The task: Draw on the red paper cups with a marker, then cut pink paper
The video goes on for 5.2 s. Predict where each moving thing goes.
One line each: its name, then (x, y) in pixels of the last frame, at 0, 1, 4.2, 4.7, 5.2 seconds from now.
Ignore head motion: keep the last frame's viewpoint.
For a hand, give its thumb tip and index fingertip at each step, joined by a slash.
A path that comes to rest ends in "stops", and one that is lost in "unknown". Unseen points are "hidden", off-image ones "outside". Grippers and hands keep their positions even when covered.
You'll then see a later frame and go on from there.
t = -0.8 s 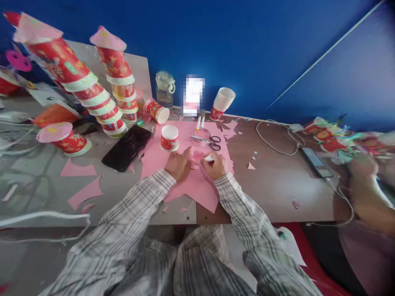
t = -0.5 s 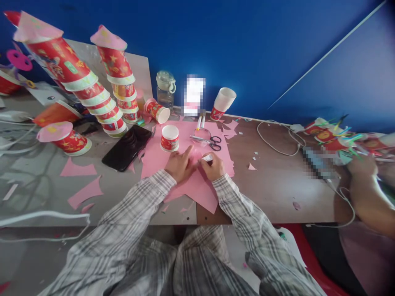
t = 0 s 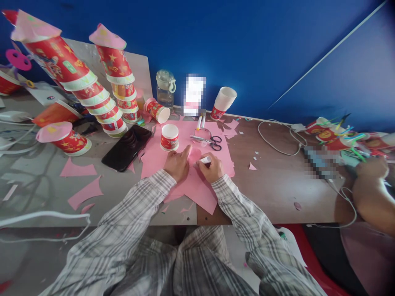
small white glue stick: (206, 160) (210, 157) (213, 150) stops

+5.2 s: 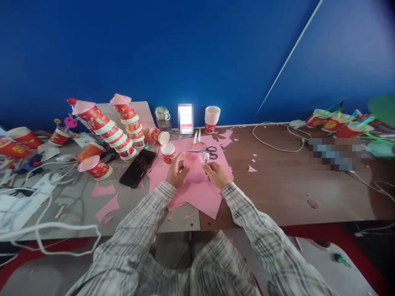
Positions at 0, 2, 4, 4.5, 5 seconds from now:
short red paper cup: (169, 154) (172, 158) (171, 158) (173, 159) (175, 160)
pink paper cone: (193, 167) (169, 150) (166, 150) (165, 149) (175, 151)
left hand: (188, 167)/(184, 153) (178, 160)/(171, 152) (177, 158)/(172, 153) unknown
right hand: (203, 163)/(207, 169) (166, 145)/(163, 140) (165, 152)/(168, 145) (163, 152)/(168, 142) (179, 151)/(181, 144)

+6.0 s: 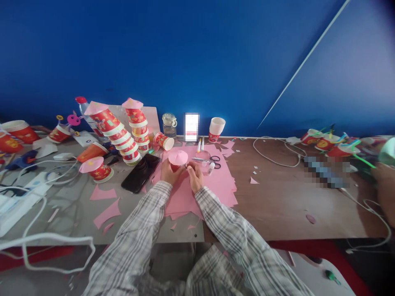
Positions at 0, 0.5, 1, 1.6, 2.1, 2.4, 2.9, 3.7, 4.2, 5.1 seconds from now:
white marker with yellow end: (199, 145) (199, 145) (199, 145) (199, 145) (199, 145) (206, 146) (225, 151) (209, 168) (208, 166) (204, 172)
yellow marker cap: (199, 150) (199, 150) (199, 150) (199, 150) (199, 150) (201, 150) (206, 148) (179, 167) (163, 162) hidden
left hand: (183, 167)/(174, 158) (182, 167)/(173, 157) (184, 168)/(176, 158) (185, 170)/(175, 158) (186, 170)/(176, 159) (187, 172)/(176, 158) (183, 177)/(174, 158) (180, 167)/(179, 165) (171, 168)/(168, 160) (181, 180)/(175, 162)
right hand: (190, 166)/(189, 162) (188, 166)/(186, 166) (187, 167)/(187, 169) (202, 144)/(203, 147) (204, 126)/(204, 127) (202, 136)/(201, 137) (224, 150)/(220, 149) (212, 165)/(209, 166) (212, 167)/(208, 164) (204, 173)/(202, 171)

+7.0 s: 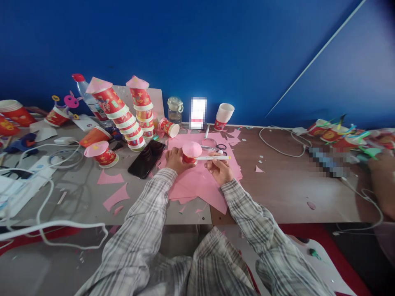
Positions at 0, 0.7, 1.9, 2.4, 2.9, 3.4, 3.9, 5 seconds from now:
white marker with yellow end: (212, 158) (216, 147) (214, 156) stops
right hand: (214, 159)/(210, 156) (218, 145)/(210, 146) (209, 152)/(205, 151) stops

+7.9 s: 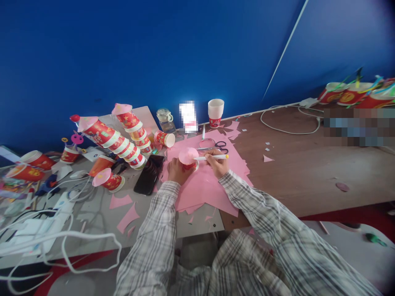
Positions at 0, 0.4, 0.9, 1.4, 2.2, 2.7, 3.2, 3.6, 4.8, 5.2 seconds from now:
right hand: (207, 155)/(205, 158) (208, 154)/(205, 156) (208, 152)/(206, 155) (209, 152)/(206, 155) (209, 151)/(205, 146) (210, 150)/(207, 145) (213, 151)/(205, 150) (206, 157)/(199, 157) stops

